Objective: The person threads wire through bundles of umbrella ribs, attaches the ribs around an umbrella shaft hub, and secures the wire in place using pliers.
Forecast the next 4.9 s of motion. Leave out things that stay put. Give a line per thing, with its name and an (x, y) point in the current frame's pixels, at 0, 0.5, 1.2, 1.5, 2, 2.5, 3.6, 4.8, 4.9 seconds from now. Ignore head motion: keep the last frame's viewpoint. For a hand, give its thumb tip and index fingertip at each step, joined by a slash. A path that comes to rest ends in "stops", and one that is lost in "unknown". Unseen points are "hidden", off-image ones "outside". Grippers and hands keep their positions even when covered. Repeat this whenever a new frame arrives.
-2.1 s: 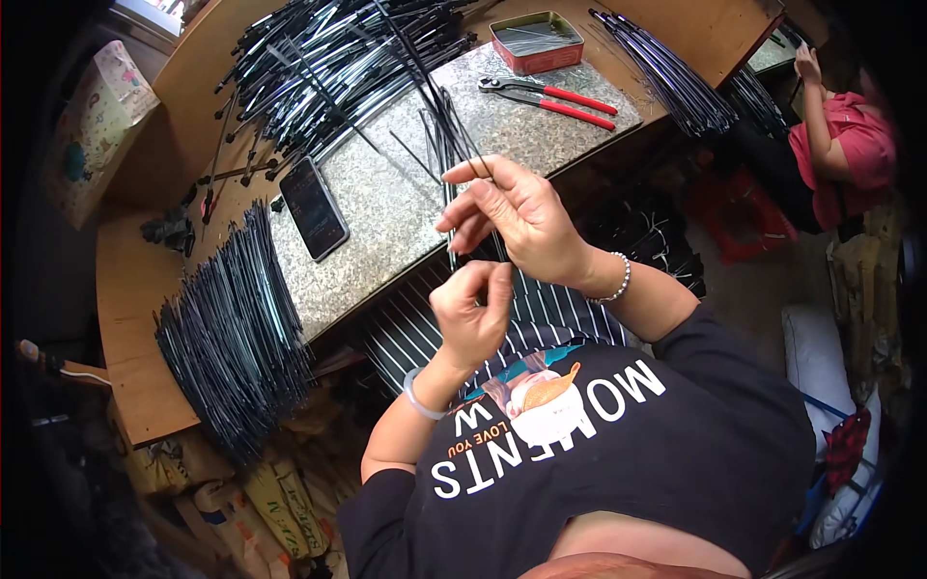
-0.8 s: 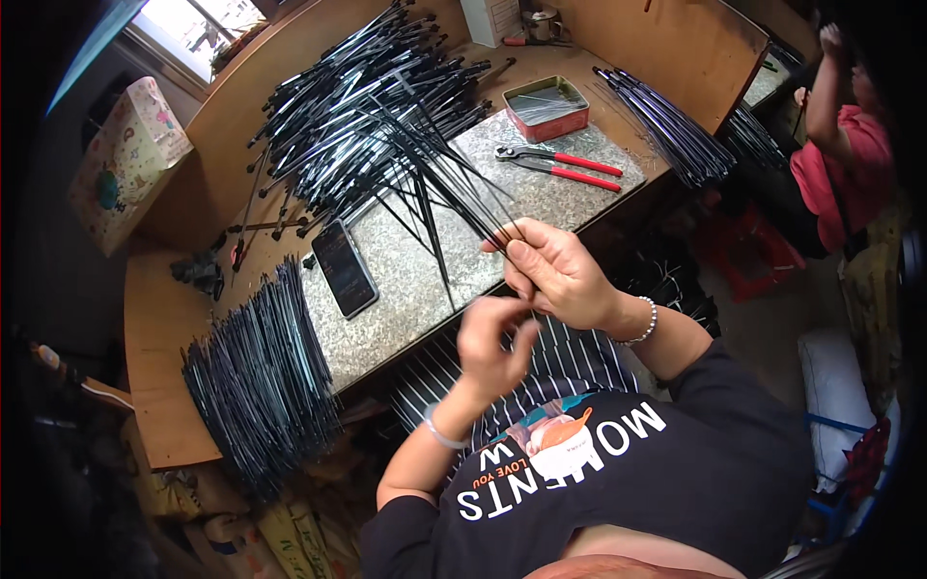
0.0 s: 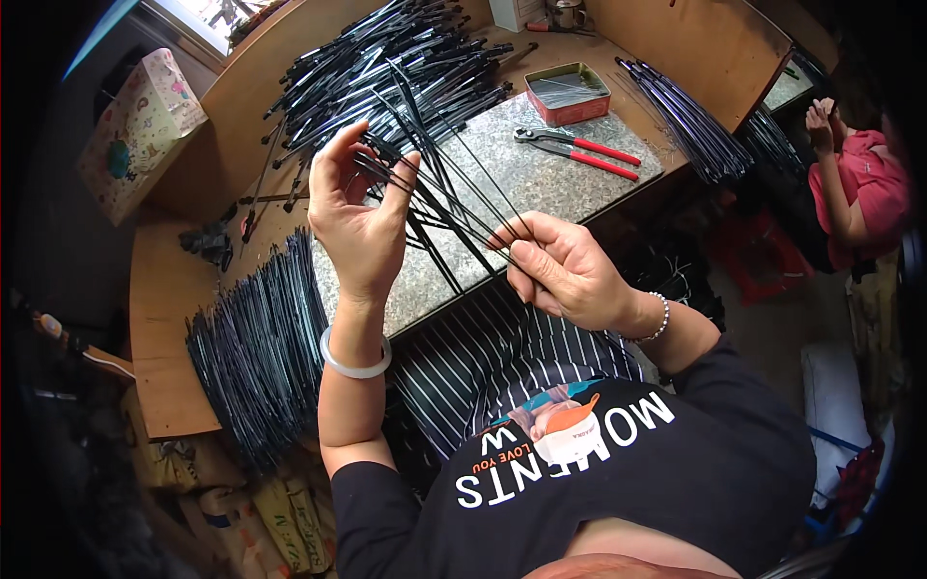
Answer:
bundle of black umbrella ribs: (435, 195) (426, 202) (423, 205) (448, 186) (436, 177) (470, 125) (459, 167) (487, 177) (493, 203)
left hand: (411, 159)/(365, 123) (408, 159)/(359, 132) (430, 147)/(316, 92) (426, 141)/(348, 97) (427, 134)/(392, 99) (308, 244)/(293, 238) (350, 170)/(356, 156) (437, 105)/(459, 111) (468, 132)/(480, 135)
right hand: (514, 244)/(488, 247) (511, 242)/(485, 247) (526, 287)/(483, 271) (556, 221)/(508, 213) (591, 175)/(561, 140) (573, 189)/(529, 190) (507, 218)/(471, 225) (577, 265)/(578, 267) (566, 274)/(567, 269)

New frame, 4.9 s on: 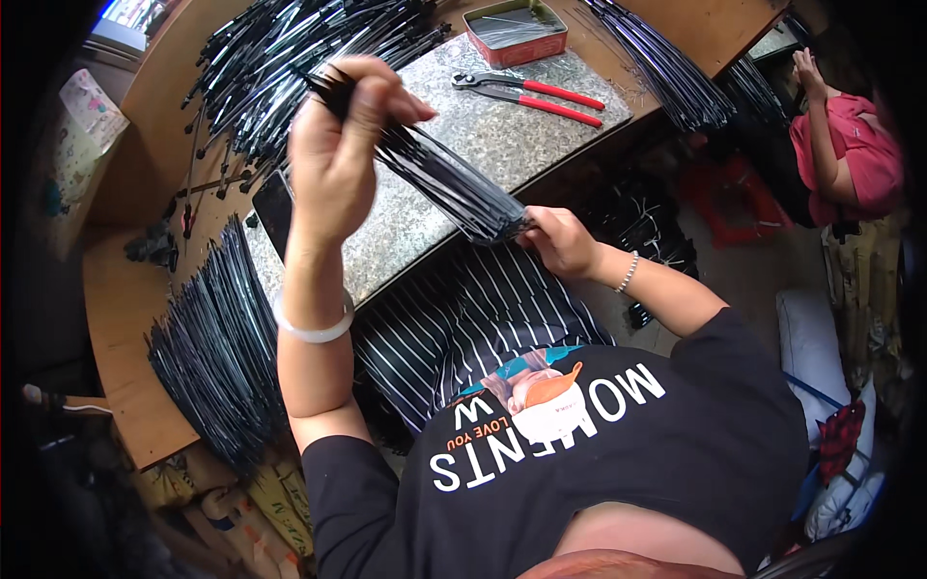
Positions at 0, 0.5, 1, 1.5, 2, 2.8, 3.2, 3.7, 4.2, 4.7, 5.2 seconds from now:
bundle of black umbrella ribs: (427, 166) (440, 179) (443, 176) (449, 170) (444, 171) (445, 172) (446, 175) (447, 173) (438, 148) (470, 204) (483, 229)
thin silver wire: hidden hidden hidden hidden hidden (454, 167) (442, 177) (430, 186) (438, 207) (529, 249) (543, 281)
left hand: (382, 91)/(400, 91) (422, 166)/(426, 145) (413, 180)/(408, 152) (427, 190)/(469, 164) (437, 185)/(475, 156) (448, 183)/(474, 162) (450, 185)/(475, 165) (461, 189)/(474, 171) (482, 210)/(482, 169) (494, 277)/(496, 185) (520, 278)/(499, 202)
right hand: (521, 233)/(521, 226) (469, 178)/(473, 164) (433, 187)/(418, 173) (481, 46)/(476, 39) (489, 32)/(489, 30) (475, 173)/(465, 158) (472, 175)/(459, 161) (470, 183)/(449, 169) (469, 205)/(455, 187) (500, 30)/(502, 26) (507, 38)/(506, 27)

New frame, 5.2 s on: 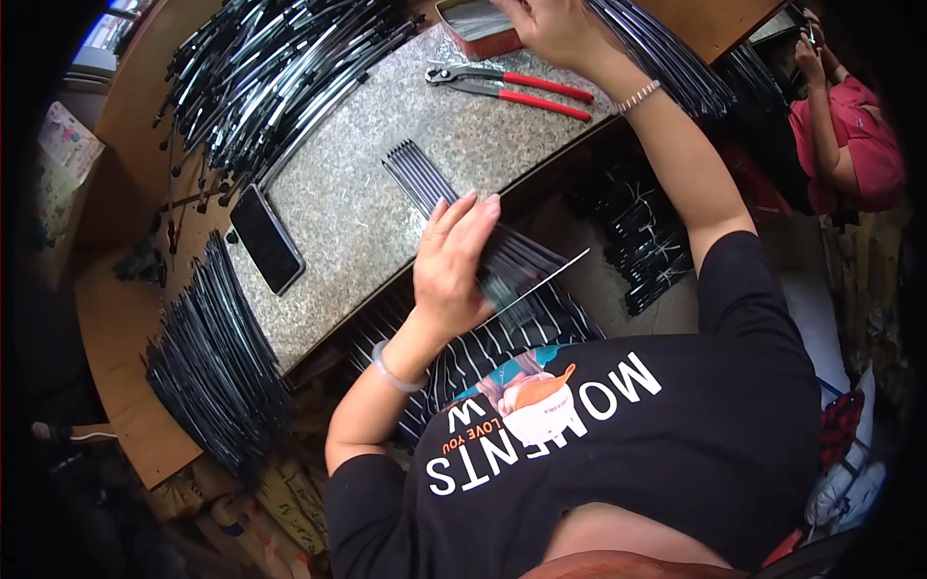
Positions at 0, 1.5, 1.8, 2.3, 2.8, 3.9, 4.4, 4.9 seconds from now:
bundle of black umbrella ribs: (471, 234) (428, 325) (415, 330) (485, 193) (499, 210) (390, 287) (341, 299) (346, 308)
thin silver wire: (536, 287) (386, 449) (358, 456) hidden hidden hidden hidden hidden
thin silver wire: hidden (457, 205) (469, 221) (446, 129) (459, 158) (342, 220) (268, 249) (297, 263)
metal umbrella shaft with black hub: hidden hidden hidden hidden (352, 16) (309, 369) (318, 360) (331, 347)
left hand: (512, 282)/(486, 207) (448, 396)/(442, 339) (435, 397)/(429, 341) (350, 149)/(329, 113) (326, 43)/(317, 31) (216, 347)/(196, 276) (236, 343)/(209, 282) (255, 327)/(247, 264)
right hand: (489, 26)/(488, 14) (478, 226)/(461, 199) (488, 266)/(469, 189) (479, 243)/(460, 250) (493, 251)/(478, 252) (389, 329)/(382, 325) (348, 339)/(360, 340) (352, 326)/(346, 296)

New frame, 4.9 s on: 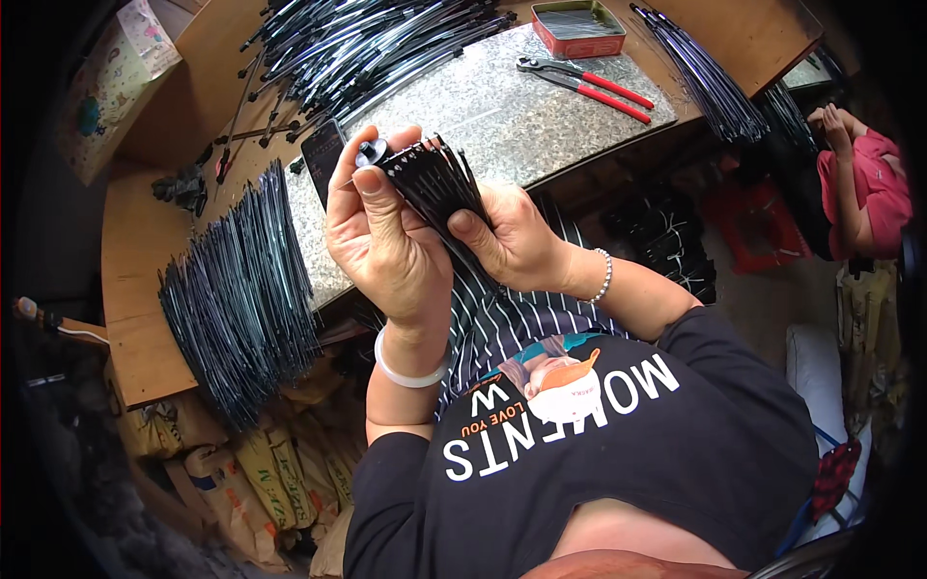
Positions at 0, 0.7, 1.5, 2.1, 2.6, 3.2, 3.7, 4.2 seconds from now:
bundle of black umbrella ribs: (446, 200) (445, 185) (454, 197) (452, 197) (457, 201) (461, 199) (458, 216) (458, 205)
metal umbrella shaft with black hub: (427, 224) (447, 213) (455, 211) (449, 208) (456, 211) stops
left hand: (362, 178)/(367, 130) (355, 161)/(388, 115) (385, 146)/(404, 112) (387, 166)/(378, 129) (385, 173)/(391, 128) (392, 174)/(399, 129) (359, 181)/(399, 127) (350, 183)/(397, 132)
right hand: (441, 224)/(432, 206) (442, 209)/(438, 176) (451, 190)/(453, 181) (459, 200)/(462, 170) (468, 197)/(463, 176) (469, 198)/(470, 179) (470, 202)/(465, 192) (454, 187)/(454, 193)

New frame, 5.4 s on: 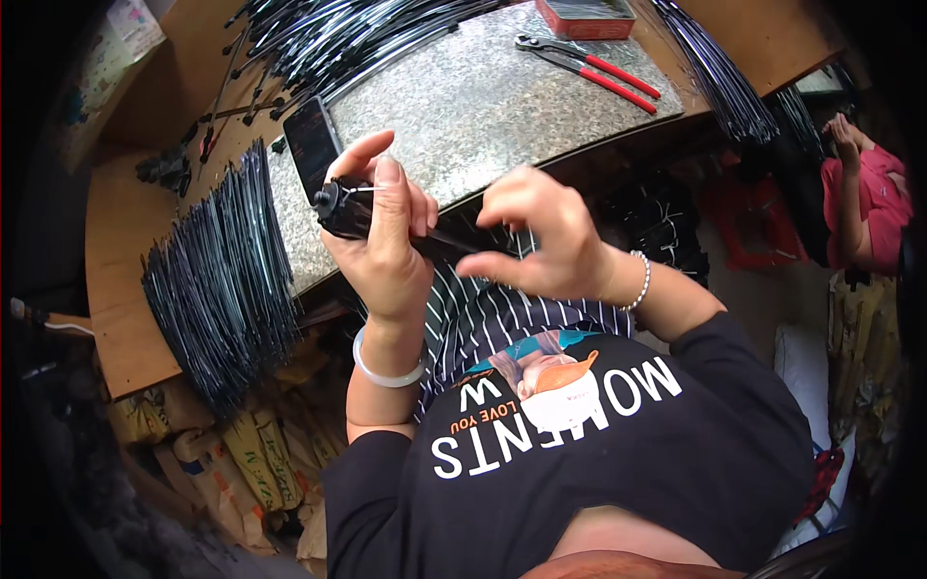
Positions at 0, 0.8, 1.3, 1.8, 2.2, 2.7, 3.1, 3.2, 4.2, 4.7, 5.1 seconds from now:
bundle of black umbrella ribs: (406, 229) (434, 226) (440, 237) (442, 232) (433, 234) (438, 243) (407, 238) (405, 238) (402, 230) (401, 233) (406, 243)
thin silver wire: (362, 188) (427, 189) (430, 201) (432, 206) (433, 211) (462, 231) (396, 207) (392, 206) (392, 192) (388, 196) (393, 216)
metal umbrella shaft with black hub: (413, 232) (441, 233) (444, 241) (446, 237) (433, 237) (429, 238) (410, 241) (408, 240) (406, 232) (405, 236) (408, 245)
red-handled pliers: (587, 65) (587, 65) (587, 65) (587, 65) (587, 65) (587, 65) (577, 60) (575, 58) (520, 197) (516, 191) (526, 237)
left hand: (401, 168)/(397, 139) (478, 190)/(431, 154) (480, 194)/(457, 162) (470, 191)/(443, 148) (460, 186)/(444, 149) (476, 192)/(457, 147) (423, 177)/(420, 141) (420, 176)/(417, 140) (417, 171)/(411, 140) (418, 181)/(411, 151) (424, 192)/(418, 157)
right hand: (472, 244)/(480, 210) (492, 251)/(502, 240) (495, 259)/(506, 246) (497, 213)/(509, 177) (465, 225)/(456, 175) (491, 236)/(485, 238) (590, 82)/(604, 70) (589, 86)/(601, 74) (586, 250)/(582, 216) (581, 242)/(577, 211) (599, 282)/(578, 246)

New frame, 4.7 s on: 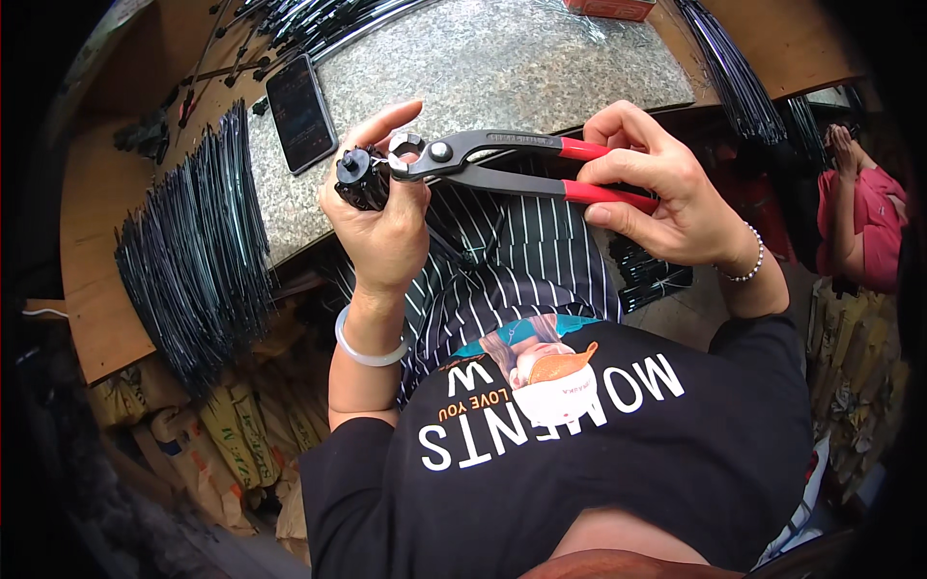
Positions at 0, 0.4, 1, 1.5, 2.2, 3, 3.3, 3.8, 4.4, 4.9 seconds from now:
bundle of black umbrella ribs: (394, 203) (400, 214) (400, 212) (398, 213) (406, 211) (359, 191) (334, 200) (485, 30) (435, 25) (449, 34)
thin silver wire: (382, 161) (387, 184) (397, 183) (392, 186) (397, 177) hidden hidden hidden hidden hidden
metal umbrella shaft with black hub: (398, 206) (403, 217) (403, 213) (401, 214) (409, 214) (359, 191) (338, 202) outside outside outside
red-handled pliers: (524, 165) (529, 215) (535, 184) (534, 228) (529, 200) (519, 150) (583, 61) (609, 57) stops
left hand: (418, 146)/(411, 112) (424, 158)/(420, 119) (429, 162)/(435, 127) (433, 170)/(436, 134) (436, 156)/(439, 130) (400, 147)/(406, 94) (207, 151)/(251, 63) (436, 134)/(410, 93) outside outside
right hand: (591, 226)/(590, 193) (605, 269)/(585, 229) (575, 197)/(573, 145) (595, 286)/(552, 221) (577, 237)/(520, 179) (572, 185)/(570, 163) (596, 85)/(609, 44) (431, 69)/(406, 31) (468, 75)/outside (469, 60)/outside

